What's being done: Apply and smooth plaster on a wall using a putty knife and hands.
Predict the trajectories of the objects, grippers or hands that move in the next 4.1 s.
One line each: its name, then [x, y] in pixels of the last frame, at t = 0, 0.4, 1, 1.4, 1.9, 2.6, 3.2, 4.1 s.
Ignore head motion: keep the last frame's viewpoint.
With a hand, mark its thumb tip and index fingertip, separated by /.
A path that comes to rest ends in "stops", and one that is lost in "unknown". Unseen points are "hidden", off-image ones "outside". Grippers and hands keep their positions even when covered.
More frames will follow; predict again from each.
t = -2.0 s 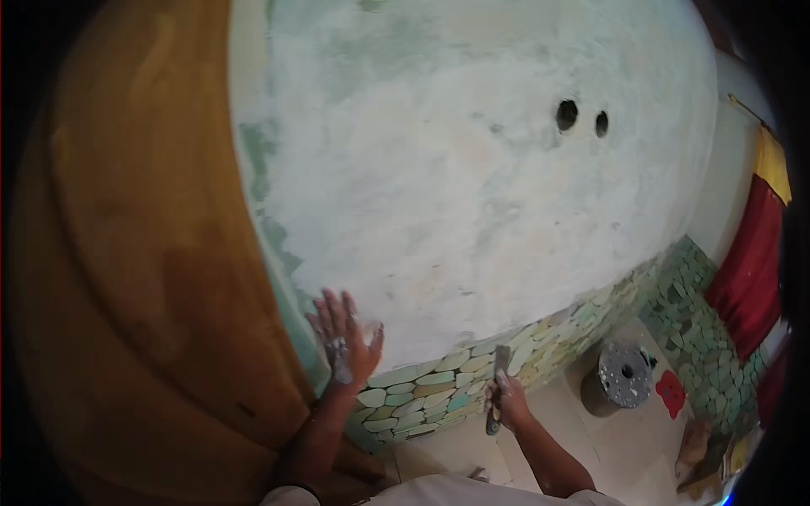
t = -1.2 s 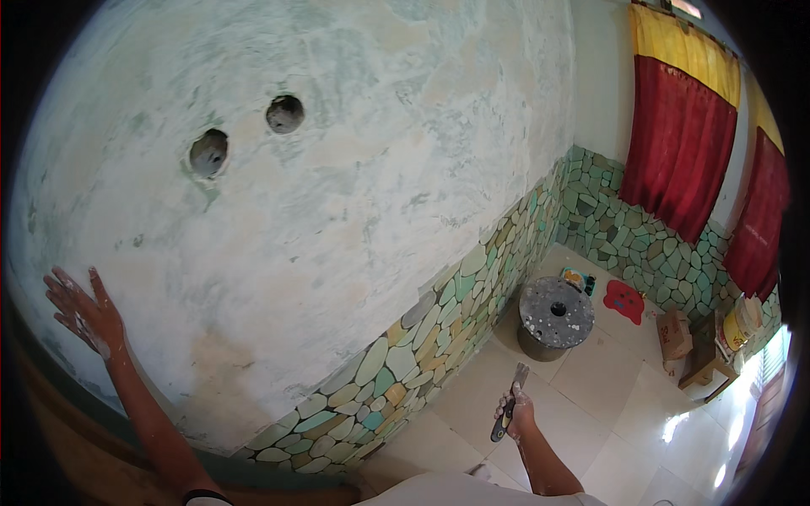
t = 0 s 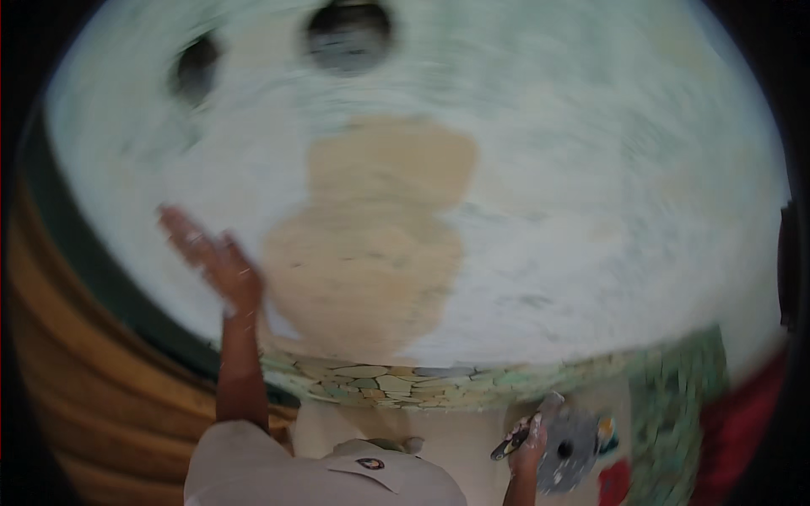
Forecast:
putty knife with black and yellow handle: [524, 428] [475, 415] [435, 482] [362, 431] [229, 295] [217, 300] [231, 322] [190, 241]
left hand: [224, 228]/[180, 206] [240, 233]/[172, 184] [170, 196]/[127, 162] [192, 249]/[156, 224] [219, 293]/[196, 269] [215, 298]/[206, 280] [213, 299]/[205, 282] unknown
right hand: [536, 415]/[524, 423] [486, 402]/[473, 413] [448, 470]/[436, 474] [360, 420]/[360, 429] [221, 269]/[235, 294] [210, 274]/[224, 302] [226, 291]/[238, 318] [176, 183]/[198, 229]

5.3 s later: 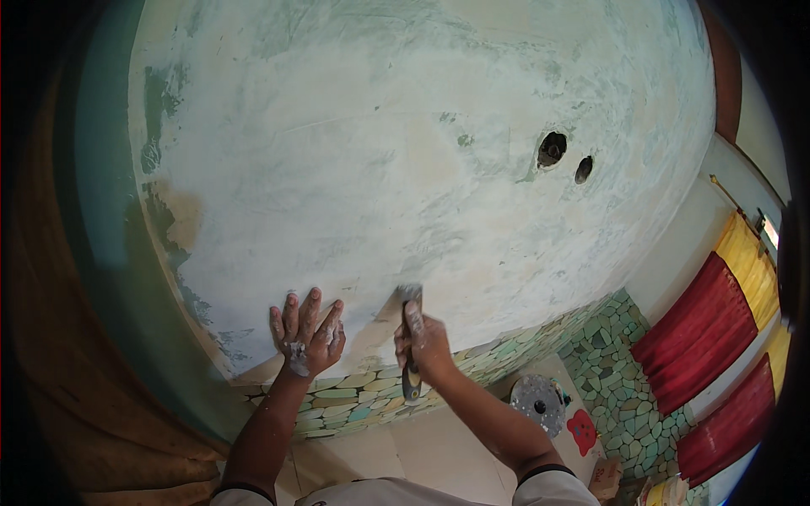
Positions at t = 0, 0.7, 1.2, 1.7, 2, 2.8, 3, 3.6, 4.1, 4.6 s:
putty knife with black and yellow handle: [411, 340] [414, 305] [423, 303] [399, 443] [437, 333] [442, 281] [460, 195] [438, 420] outside [489, 414]
left hand: [335, 323]/[339, 303] [334, 324]/[340, 305] [333, 323]/[338, 303] [330, 325]/[333, 304] [327, 323]/[327, 301] [327, 321]/[327, 299] [326, 322]/[325, 299] [319, 322]/[317, 298] [384, 248]/[366, 198] [459, 174]/[475, 120]
right hand: [415, 298]/[405, 331] [420, 265]/[407, 301] [425, 265]/[414, 303] [403, 426]/[388, 441] [445, 318]/[425, 338] [449, 257]/[429, 286] [473, 164]/[444, 201] [435, 406]/[428, 421] outside [498, 409]/[485, 409]

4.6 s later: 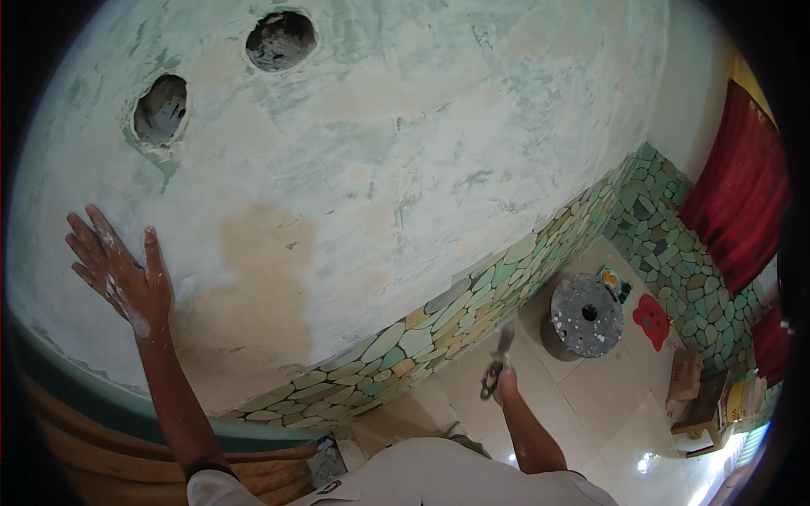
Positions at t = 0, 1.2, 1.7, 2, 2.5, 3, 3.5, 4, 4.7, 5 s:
putty knife with black and yellow handle: [497, 363] [439, 362] [402, 366] [351, 359] [336, 349] [319, 336] [332, 334] [337, 313] [309, 334] [297, 356]
left hand: [146, 222]/[92, 201] [323, 319]/[281, 308] [288, 378]/[247, 374] [205, 385]/[172, 389] [209, 382]/[177, 385] [220, 386]/[186, 385] stops
right hand: [506, 355]/[492, 357] [444, 350]/[426, 358] [397, 360]/[395, 373] [342, 347]/[348, 363] unknown

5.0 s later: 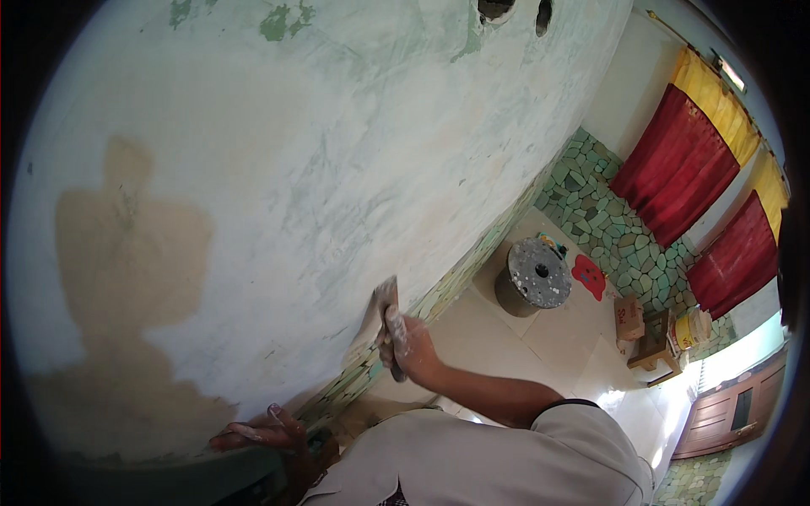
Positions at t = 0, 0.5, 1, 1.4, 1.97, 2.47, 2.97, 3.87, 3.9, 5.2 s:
putty knife with black and yellow handle: [392, 328] [408, 265] [418, 271] [425, 278] [431, 282] [424, 258] [427, 222] [401, 296] [398, 310] [467, 180]
right hand: [390, 299]/[384, 336] [408, 256]/[394, 301] [424, 242]/[407, 292] [426, 250]/[415, 296] [433, 249]/[421, 294] [426, 232]/[409, 284] [435, 195]/[412, 253] [404, 251]/[390, 305] [401, 274]/[390, 322] [471, 154]/[455, 202]

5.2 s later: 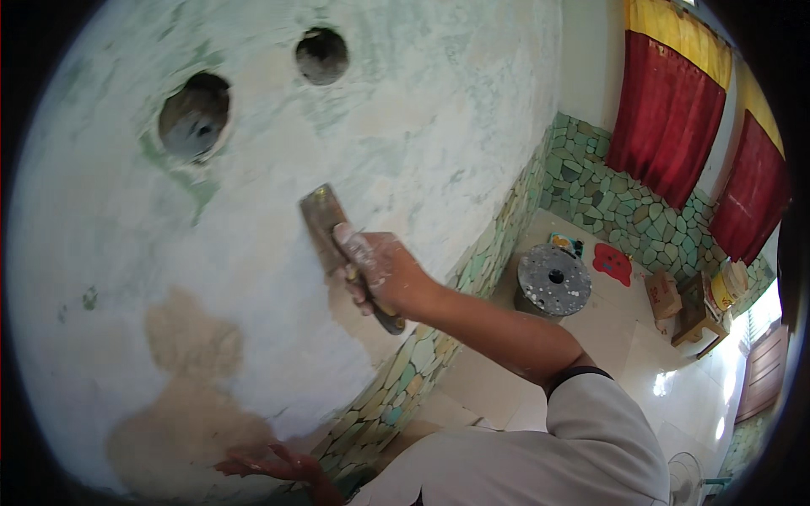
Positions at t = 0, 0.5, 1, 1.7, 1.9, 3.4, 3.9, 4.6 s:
putty knife with black and yellow handle: [352, 258] [419, 359] [488, 345] [461, 318] [447, 331] [412, 351] [396, 361] [388, 371]
left hand: [266, 443]/[227, 451] [296, 381]/[248, 409] [240, 364]/[194, 395] [324, 336]/[277, 352] [333, 336]/[286, 350] [382, 455]/[369, 452] [313, 476]/[288, 481] [272, 453]/[239, 463]
right hand: [342, 232]/[351, 280] [412, 353]/[419, 369] [487, 328]/[483, 350] [457, 306]/[458, 325] [441, 321]/[446, 337] [404, 349]/[414, 360] [385, 358]/[397, 368] [371, 363]/[384, 378]

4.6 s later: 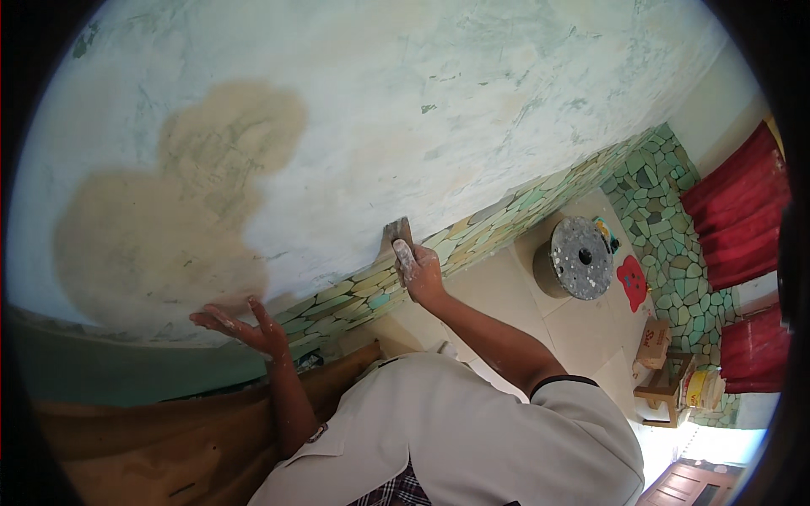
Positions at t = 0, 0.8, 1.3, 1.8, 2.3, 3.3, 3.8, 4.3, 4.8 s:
putty knife with black and yellow handle: [405, 256] [387, 262] [383, 255] [380, 274] [361, 260] [385, 243] [399, 236] [389, 273] [390, 283]
left hand: [246, 301]/[206, 306] [257, 302]/[212, 310] [258, 304]/[214, 310] [258, 305]/[215, 312] [259, 306]/[218, 311] [264, 304]/[220, 307] [265, 305]/[224, 306] stops
right hand: [393, 239]/[397, 261] [373, 250]/[380, 269] [373, 247]/[377, 268] [371, 264]/[375, 281] [351, 254]/[354, 267] [375, 236]/[382, 263] [392, 224]/[390, 258] [382, 254]/[385, 281] [383, 270]/[383, 281]

